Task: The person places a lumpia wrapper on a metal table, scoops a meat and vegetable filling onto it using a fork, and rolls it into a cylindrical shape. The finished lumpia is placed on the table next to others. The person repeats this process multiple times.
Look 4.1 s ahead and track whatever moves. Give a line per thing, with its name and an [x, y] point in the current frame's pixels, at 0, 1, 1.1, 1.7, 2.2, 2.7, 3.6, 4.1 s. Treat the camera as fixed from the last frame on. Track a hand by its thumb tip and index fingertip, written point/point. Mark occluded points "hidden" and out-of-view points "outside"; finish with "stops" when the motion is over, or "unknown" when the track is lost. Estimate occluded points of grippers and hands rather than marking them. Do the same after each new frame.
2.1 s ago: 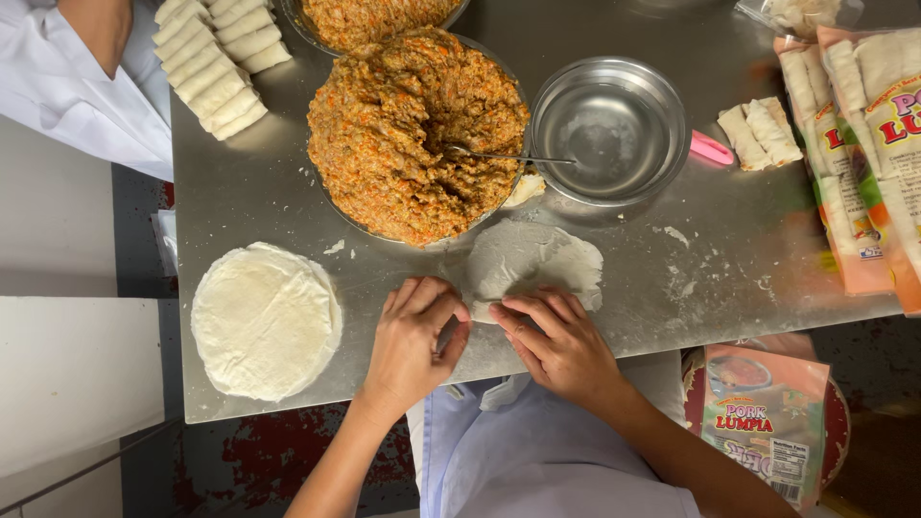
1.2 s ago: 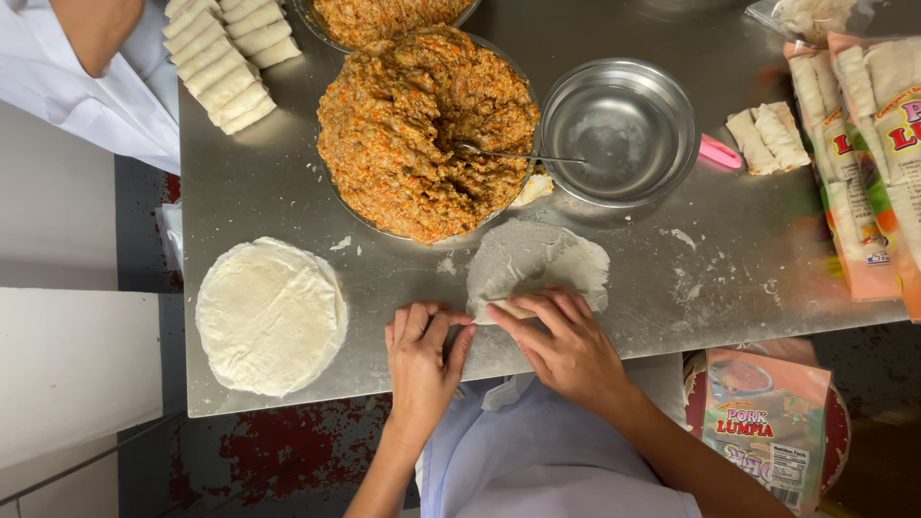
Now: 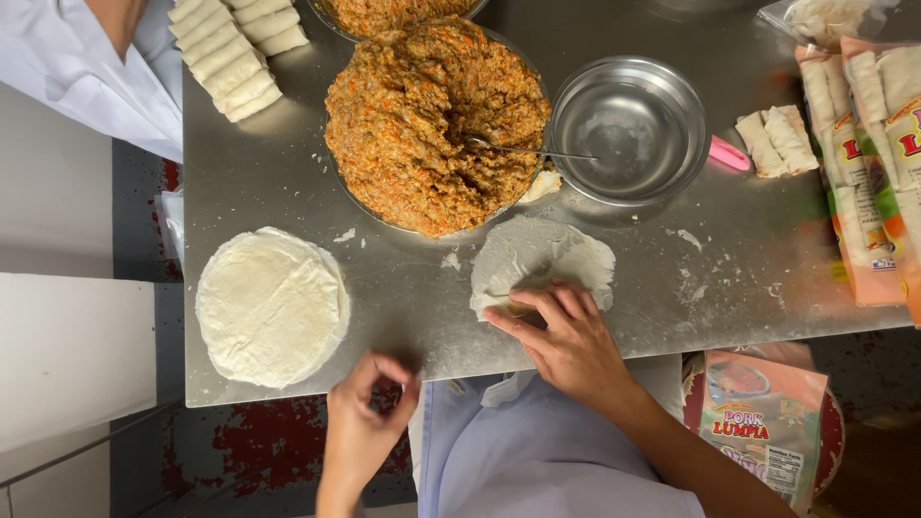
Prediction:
filled lumpia wrapper: [540, 272] [543, 270] [544, 270] [542, 270] [542, 272] [562, 273] [543, 272] [539, 272]
left hand: [403, 388]/[404, 388] [488, 314]/[483, 311] [492, 321]/[495, 304] [511, 310]/[506, 303] [503, 314]/[516, 302] [539, 302]/[535, 289] [535, 307]/[533, 287] [533, 294]/[522, 268]
right hand: [518, 333]/[486, 314] [518, 330]/[508, 305] [517, 328]/[522, 306] [564, 288]/[550, 266] [564, 249]/[544, 227] [599, 302]/[592, 283] [557, 302]/[557, 280] [558, 293]/[555, 267]

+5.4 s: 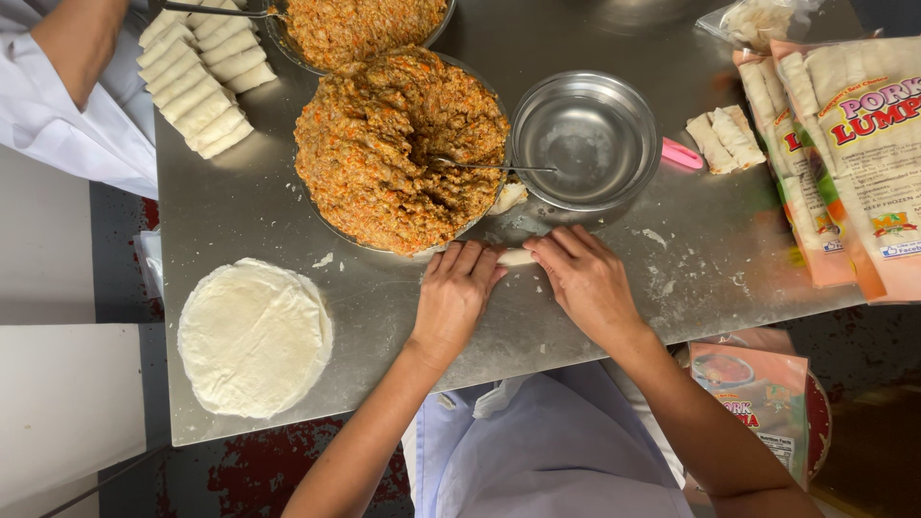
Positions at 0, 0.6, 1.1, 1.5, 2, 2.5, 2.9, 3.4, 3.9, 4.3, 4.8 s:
filled lumpia wrapper: [517, 256] [510, 249] [517, 274] [515, 272] [516, 285] [507, 282] [509, 282] [507, 276] [722, 255] [702, 264] [702, 264]
left hand: [503, 268]/[496, 250] [493, 262]/[491, 228] [493, 275]/[494, 265] [517, 295]/[499, 263] [506, 276]/[497, 274] [510, 287]/[495, 269] [507, 284]/[494, 267] [505, 289]/[489, 255] [620, 406]/[617, 324] [500, 386]/[503, 356] [262, 350]/[193, 342]
right hand: [536, 258]/[529, 241] [529, 257]/[531, 235] [533, 278]/[533, 262] [527, 286]/[524, 259] [512, 277]/[521, 269] [512, 292]/[512, 279] [513, 289]/[512, 273] [510, 292]/[503, 254] [718, 257]/[749, 230] [759, 259]/[777, 240] [472, 401]/[451, 343]

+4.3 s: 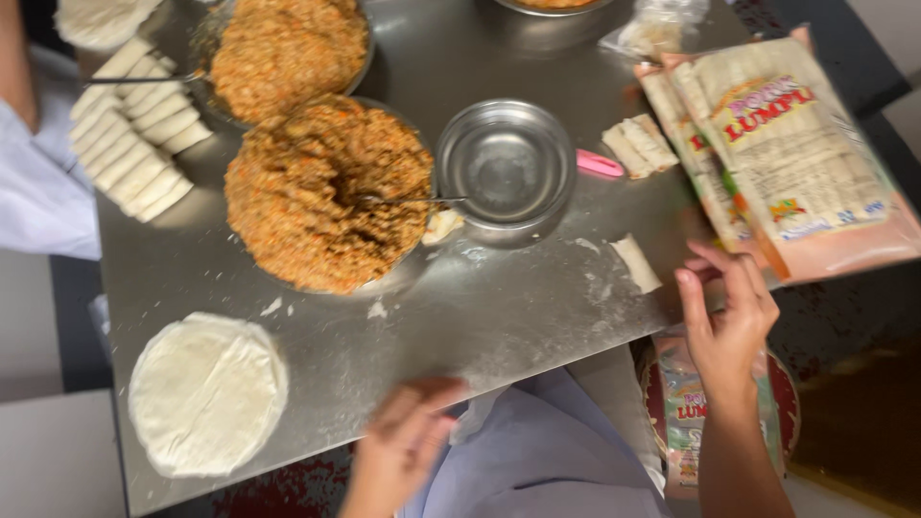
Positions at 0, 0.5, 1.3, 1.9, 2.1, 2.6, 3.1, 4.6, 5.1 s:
round lumpia wrapper: hidden [226, 394] [438, 477] [472, 364] [467, 348] [459, 343] [445, 355] [428, 365] [461, 400]
left hand: [457, 414]/[457, 384] [224, 404]/[152, 403] [411, 469]/[406, 424] [423, 374]/[406, 343] [420, 372]/[399, 340] [427, 419]/[386, 378] [436, 416]/[417, 391] [422, 434]/[388, 405] [424, 390]/[420, 379]
right hand: [683, 267]/[695, 248] [432, 433]/[405, 377] [448, 453]/[423, 388] [505, 332]/[503, 280] [517, 330]/[521, 311] [474, 392]/[457, 381] [445, 386]/[439, 376] [463, 430]/[435, 404] [506, 353]/[499, 326]

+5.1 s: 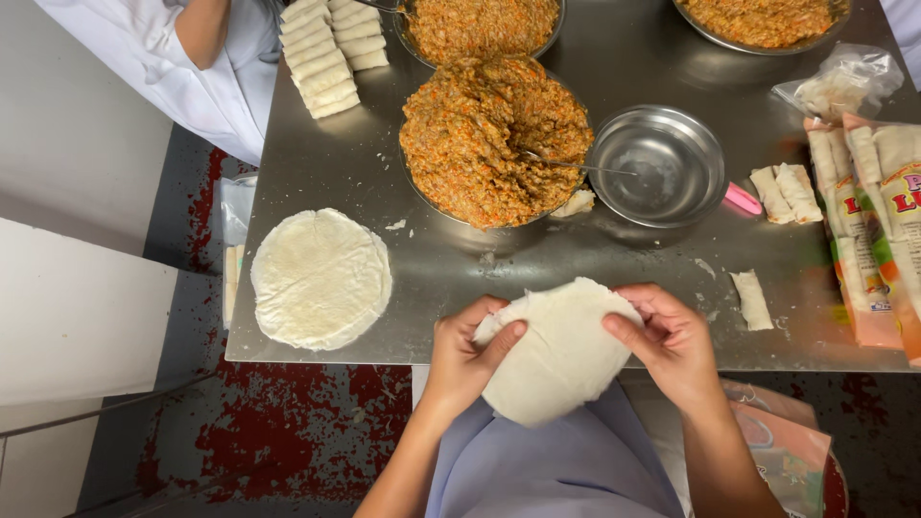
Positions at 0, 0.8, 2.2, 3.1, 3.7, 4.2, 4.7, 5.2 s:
round lumpia wrapper: [555, 350] [568, 360] [632, 284] [572, 304] [568, 304] [556, 303] [566, 320] [595, 332]
left hand: [528, 328]/[524, 318] [524, 276]/[540, 316] [512, 298]/[523, 295] [525, 351]/[503, 296] [530, 332]/[505, 293] [523, 326]/[514, 299] [540, 348]/[533, 335] [590, 309]/[581, 301]
right hand: [609, 322]/[611, 295] [545, 305]/[576, 322] [659, 323]/[667, 314] [541, 345]/[540, 307] [538, 345]/[538, 322] [546, 326]/[535, 314] [545, 364]/[545, 338] [620, 322]/[628, 295]

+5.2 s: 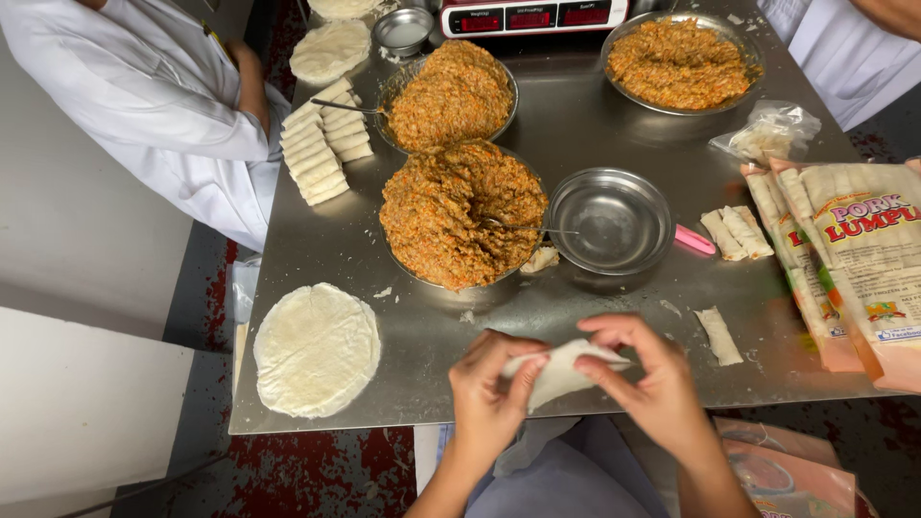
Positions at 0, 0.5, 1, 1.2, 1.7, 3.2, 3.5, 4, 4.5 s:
round lumpia wrapper: [558, 370] [563, 352] [582, 358] hidden hidden [552, 342] [544, 346] [551, 344] [529, 349]
left hand: [548, 349]/[540, 341] [542, 345]/[524, 325] [561, 335]/[550, 330] [569, 317]/[569, 342] [534, 333]/[551, 362] [504, 399]/[495, 368] [506, 399]/[503, 376] [503, 398]/[507, 379] [478, 418]/[464, 398]
right hand: [584, 359]/[587, 332] [607, 338]/[600, 329] [608, 329]/[609, 326] [554, 361]/[580, 363] [530, 358]/[573, 372] [528, 398]/[524, 380] [516, 401]/[516, 394] [508, 384]/[500, 364] [545, 427]/[526, 403]

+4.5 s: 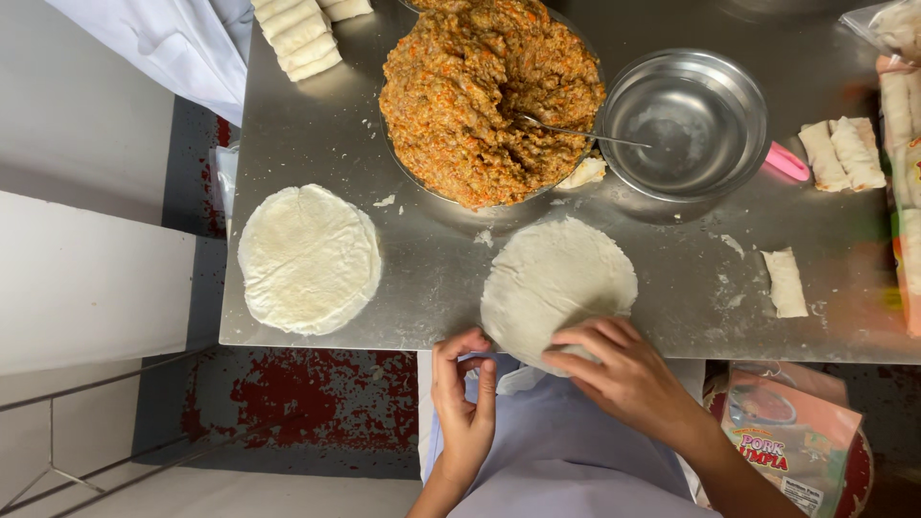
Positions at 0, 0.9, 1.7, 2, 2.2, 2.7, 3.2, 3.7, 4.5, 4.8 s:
round lumpia wrapper: [558, 292] [544, 310] [610, 354] [606, 340] [611, 347] [571, 332] [568, 300] [563, 302] stops
left hand: [493, 359]/[479, 337] [545, 353]/[530, 345] [534, 308]/[546, 347] [521, 302]/[530, 342] [523, 305]/[530, 350] [515, 292]/[520, 292] [493, 354]/[484, 321] [513, 348]/[480, 312] [519, 354]/[489, 319] [517, 351]/[485, 319]
right hand: [566, 377]/[549, 351] [555, 345]/[557, 335] [503, 351]/[551, 371] [524, 346]/[553, 361] [505, 363]/[552, 375] [593, 320]/[598, 310] [544, 342]/[534, 316] [523, 358]/[516, 328] [532, 341]/[523, 336] [536, 338]/[523, 333]

